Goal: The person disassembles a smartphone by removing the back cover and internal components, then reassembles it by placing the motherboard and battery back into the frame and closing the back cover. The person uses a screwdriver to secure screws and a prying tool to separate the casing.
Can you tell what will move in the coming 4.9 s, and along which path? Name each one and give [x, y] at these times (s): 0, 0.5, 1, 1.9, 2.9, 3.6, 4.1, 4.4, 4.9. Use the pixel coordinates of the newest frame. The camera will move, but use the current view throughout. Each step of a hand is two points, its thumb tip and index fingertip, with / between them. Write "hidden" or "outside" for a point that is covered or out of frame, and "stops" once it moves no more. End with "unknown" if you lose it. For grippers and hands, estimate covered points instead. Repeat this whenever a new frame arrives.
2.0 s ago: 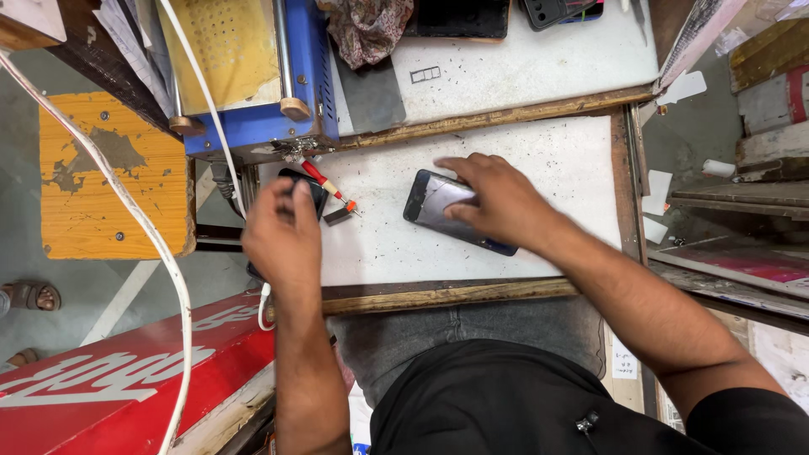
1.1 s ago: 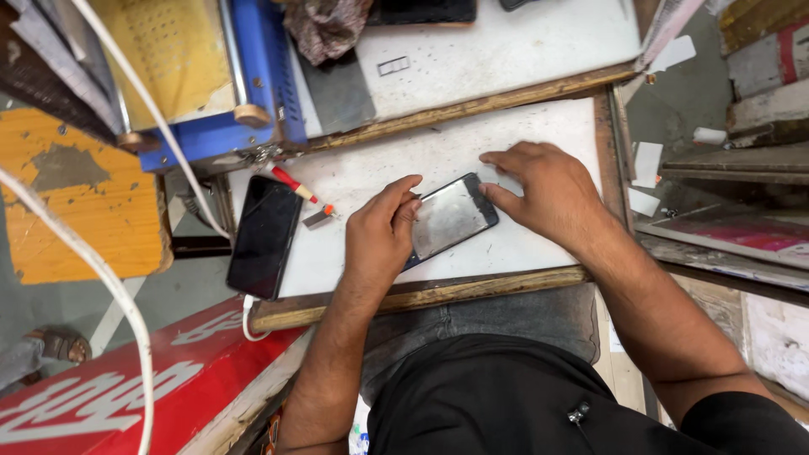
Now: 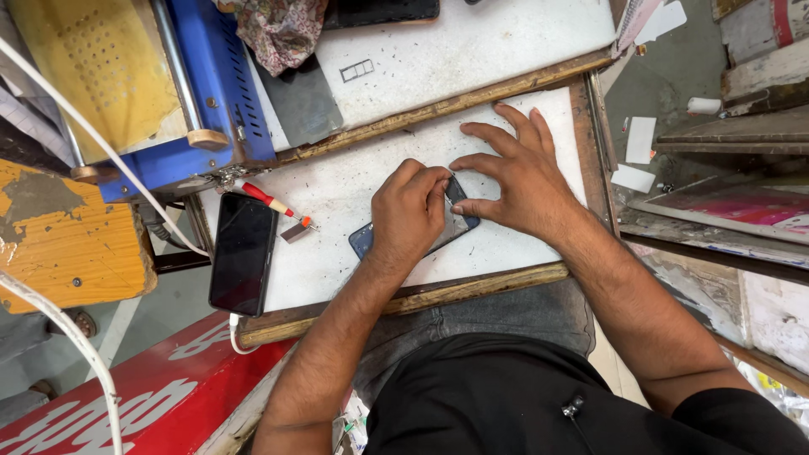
left hand: [442, 181]/[443, 173] [442, 184]/[445, 174] [443, 182]/[447, 172] [424, 161]/[425, 154] stops
right hand: [459, 218]/[459, 173] [461, 216]/[460, 171] [459, 213]/[459, 171] [466, 171]/[467, 167] [467, 169]/[465, 165] [476, 174]/[465, 163] [462, 174]/[468, 165] stops

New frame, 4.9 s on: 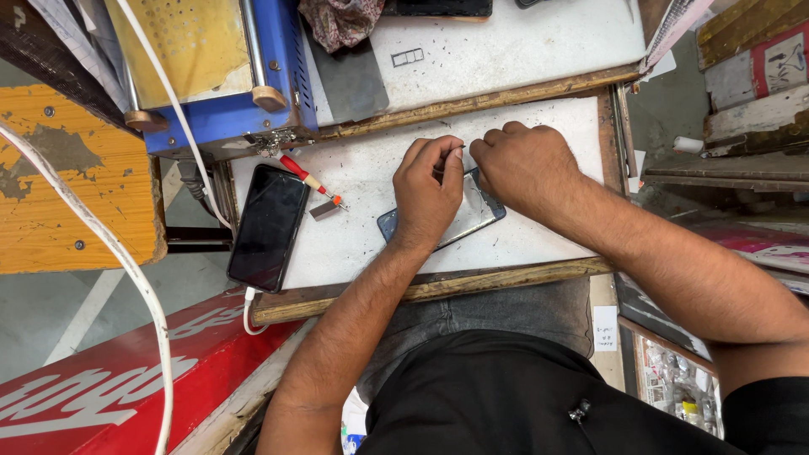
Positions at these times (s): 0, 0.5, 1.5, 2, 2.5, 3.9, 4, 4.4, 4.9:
right hand: [488, 171]/[493, 159] [499, 190]/[502, 181] [488, 164]/[482, 156] [487, 166]/[485, 156] [488, 168]/[483, 157] [524, 171]/[538, 166] [533, 169]/[548, 160] [496, 190]/[483, 164] [502, 192]/[485, 166]

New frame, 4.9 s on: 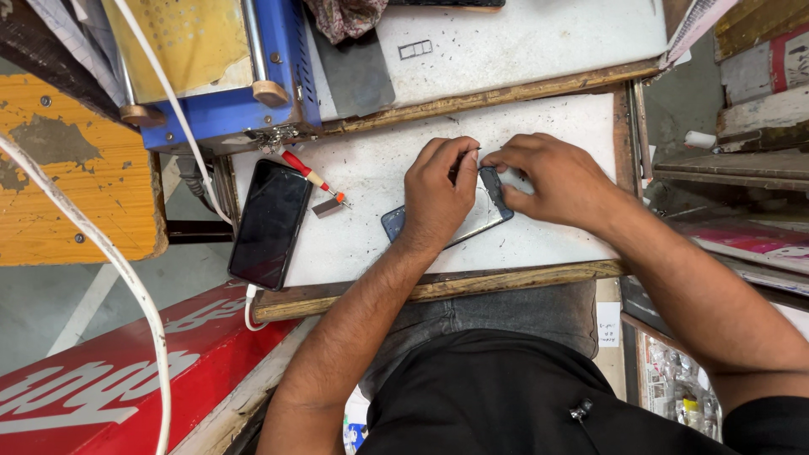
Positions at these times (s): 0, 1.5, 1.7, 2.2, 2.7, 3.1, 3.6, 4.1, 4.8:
left hand: [473, 154]/[473, 145] [486, 184]/[488, 183] [485, 177]/[483, 177] [490, 199]/[491, 196] [478, 177]/[478, 170] [484, 212]/[491, 197] [478, 185]/[481, 173] [477, 184]/[480, 169] [489, 219]/[494, 208]
right hand: [509, 190]/[492, 163] [491, 236]/[498, 138] [493, 237]/[498, 139] [497, 228]/[497, 137] [490, 238]/[499, 142] [491, 235]/[495, 142] [491, 236]/[496, 142] [491, 234]/[497, 142] [497, 233]/[494, 143]

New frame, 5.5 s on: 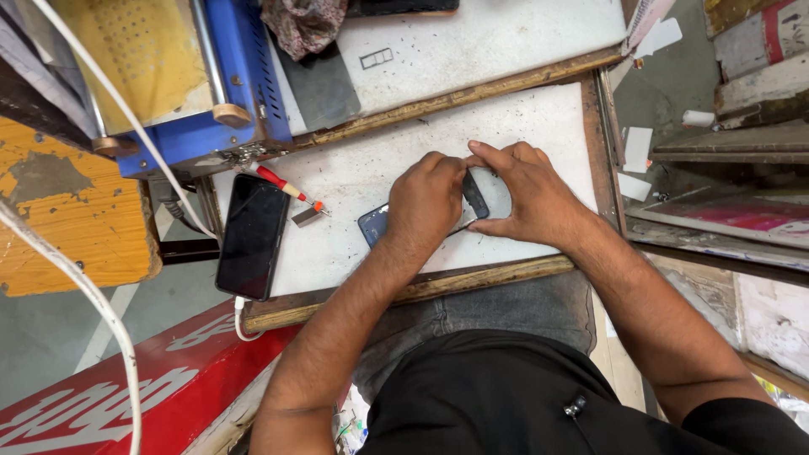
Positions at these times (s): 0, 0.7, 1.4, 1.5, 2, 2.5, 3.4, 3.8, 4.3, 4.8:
small thin scraping blade: hidden hidden hidden hidden hidden [461, 187] [457, 184] [459, 187] [479, 208] [482, 207]
left hand: [458, 179]/[461, 173] [455, 175]/[456, 166] [463, 211]/[469, 199] [461, 203]/[468, 189] [465, 205]/[470, 192] [461, 187]/[461, 181] [455, 187]/[458, 182] [458, 189]/[460, 183] [474, 211]/[481, 201] [479, 212]/[479, 208]
right hand: [477, 234]/[468, 143] [474, 235]/[471, 142] [476, 231]/[466, 141] [477, 231]/[467, 143] [477, 232]/[467, 144] [492, 219]/[483, 174] [483, 190]/[491, 178] [478, 207]/[493, 187] [479, 191]/[488, 179] [473, 189]/[485, 175]

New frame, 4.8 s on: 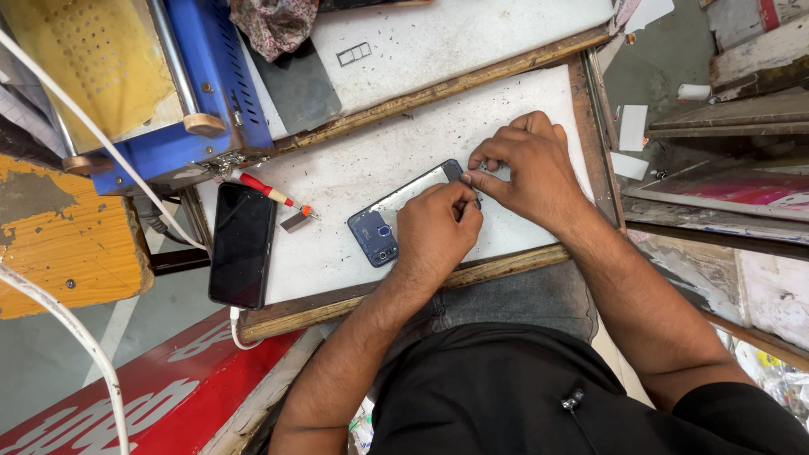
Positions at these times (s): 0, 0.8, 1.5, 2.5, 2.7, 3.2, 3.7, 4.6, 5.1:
blue smartphone with exposed silver back: [413, 212] [414, 212] [414, 211] [415, 209] [411, 209] [413, 209] [414, 194] [401, 213] [405, 209]
small thin scraping blade: [474, 200] [476, 202] hidden [438, 228] [436, 232] hidden hidden hidden [297, 250]
left hand: [472, 205]/[471, 202] [471, 207]/[472, 202] [472, 216]/[473, 205] [433, 231]/[437, 219] [430, 237]/[429, 226] [398, 228]/[394, 222] [398, 239]/[394, 233] [330, 236]/[330, 224] [306, 249]/[305, 240]
right hand: [465, 182]/[476, 167] [464, 182]/[475, 167] [462, 186]/[475, 167] [465, 181]/[461, 157] [457, 231]/[451, 209] [477, 235]/[495, 236] [428, 253]/[421, 185] [425, 247]/[408, 192] [423, 214]/[419, 198]

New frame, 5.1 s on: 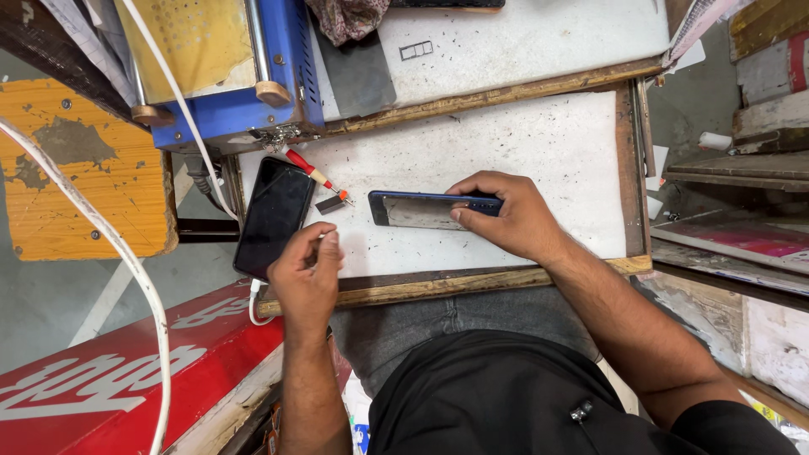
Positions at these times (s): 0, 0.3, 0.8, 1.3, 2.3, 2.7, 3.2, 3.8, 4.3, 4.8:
small thin scraping blade: [324, 235] [347, 220] [388, 194] hidden hidden [369, 183] hidden hidden hidden hidden
left hand: [333, 236]/[332, 227] [364, 220]/[358, 203] [388, 202]/[384, 195] [287, 161]/[281, 154] [288, 183]/[280, 167] [371, 184]/[367, 179] [413, 185]/[410, 179] [425, 189]/[424, 184] [412, 182]/[409, 179] [405, 177]/[405, 179]

